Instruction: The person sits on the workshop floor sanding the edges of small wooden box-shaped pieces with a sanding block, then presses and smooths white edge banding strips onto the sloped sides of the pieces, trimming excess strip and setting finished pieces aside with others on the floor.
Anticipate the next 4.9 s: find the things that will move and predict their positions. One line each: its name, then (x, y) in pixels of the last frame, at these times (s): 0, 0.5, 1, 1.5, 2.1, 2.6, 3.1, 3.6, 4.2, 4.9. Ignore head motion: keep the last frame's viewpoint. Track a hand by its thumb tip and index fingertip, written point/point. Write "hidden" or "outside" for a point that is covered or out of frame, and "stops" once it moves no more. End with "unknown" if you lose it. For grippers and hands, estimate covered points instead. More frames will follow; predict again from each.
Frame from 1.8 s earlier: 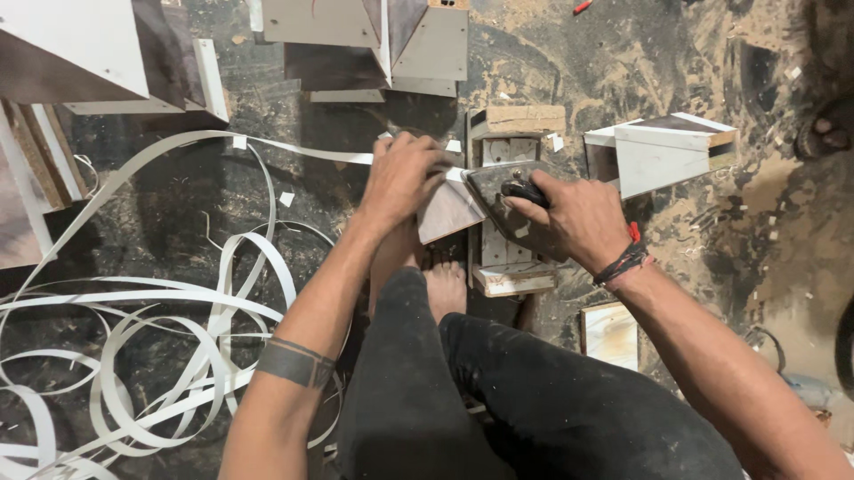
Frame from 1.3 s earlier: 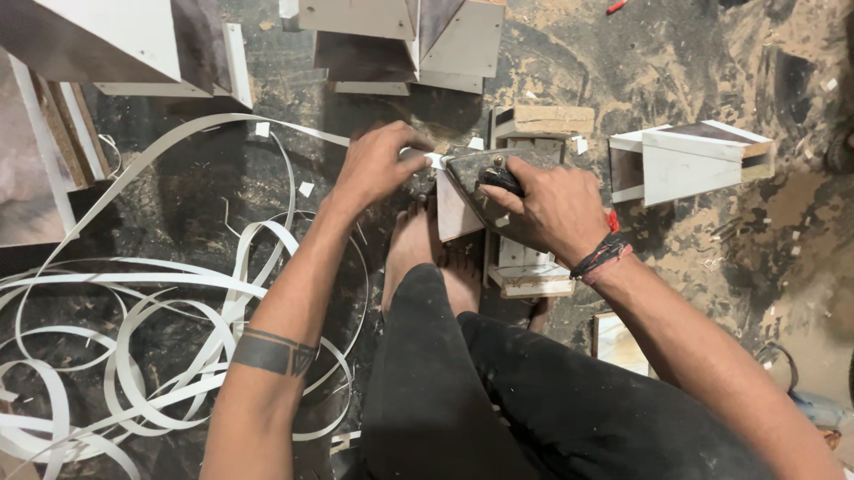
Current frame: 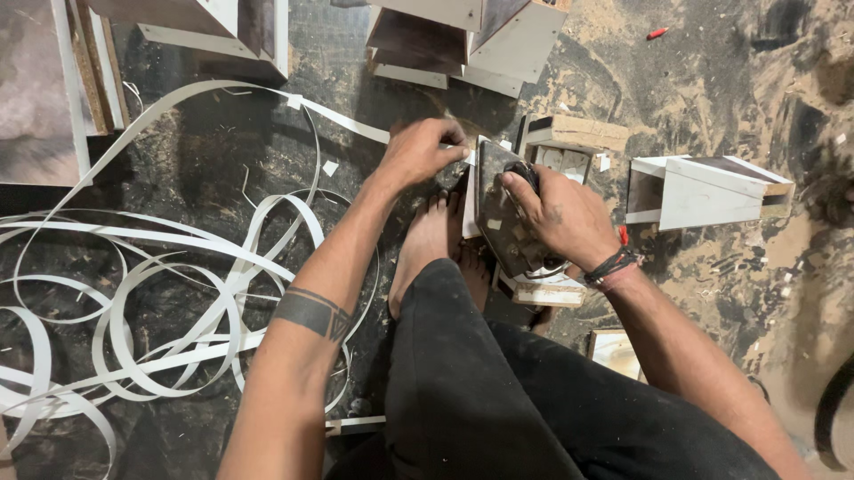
metal clothes iron with black handle: (512, 213) (509, 214) (508, 213) (509, 214) (522, 210) (593, 238) (613, 347) (646, 373) stops
long white edge banding strip: (200, 87) (206, 89) (198, 108) (168, 186) (198, 158) stops
left hand: (466, 155)/(460, 147) (463, 148)/(457, 142) (464, 149)/(456, 146) (425, 175)/(424, 149) (466, 157)/(467, 146) (462, 158)/(468, 144) (466, 171)/(473, 158) (463, 170)/(467, 155) (467, 166)/(468, 156) (482, 213)/(494, 152)
right hand: (508, 179)/(529, 190) (501, 177)/(525, 195) (500, 177)/(525, 190) (500, 177)/(522, 188) (512, 188)/(544, 193) (581, 230)/(601, 229) (611, 344)/(615, 337) (569, 243)/(577, 231) (498, 136)/(505, 154) (521, 138)/(518, 156)

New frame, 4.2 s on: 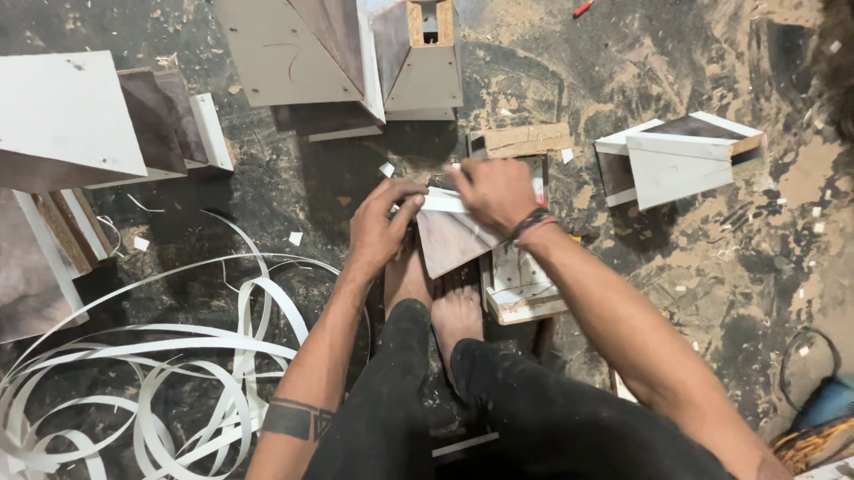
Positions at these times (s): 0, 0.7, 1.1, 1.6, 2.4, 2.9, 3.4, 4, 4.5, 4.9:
black power cord with connector: hidden hidden hidden hidden hidden outside (680, 450) (689, 413) stops
left hand: (422, 200)/(422, 189) (455, 237)/(450, 176) (452, 228)/(445, 173) (454, 221)/(446, 170) (476, 251)/(488, 201) (455, 255)/(468, 202) (442, 249)/(460, 199) (449, 250)/(467, 200) stops
right hand: (444, 164)/(460, 174) (466, 160)/(473, 175) (494, 139)/(488, 164) (498, 195)/(503, 198) (534, 250)/(542, 243) (664, 414)/(656, 410) (667, 438)/(682, 440) (679, 399)/(696, 385) stops

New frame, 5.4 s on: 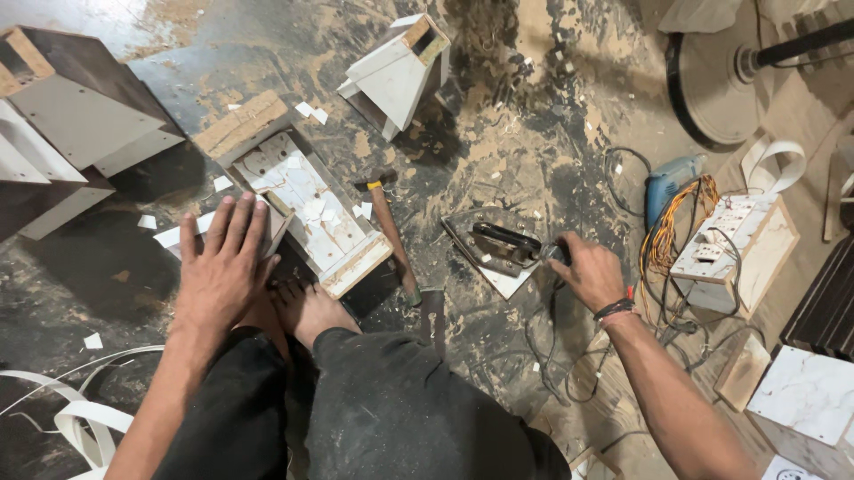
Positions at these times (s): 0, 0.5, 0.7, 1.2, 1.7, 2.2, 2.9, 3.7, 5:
left hand: (275, 259)/(260, 204) (282, 255)/(266, 203) (282, 253)/(265, 203) (285, 252)/(267, 201) (288, 258)/(271, 217) stops
right hand: (551, 262)/(562, 241) (544, 264)/(552, 229) (547, 264)/(549, 229) (366, 234)/(363, 215) (247, 199)/(244, 195) (248, 202)/(247, 203) stops

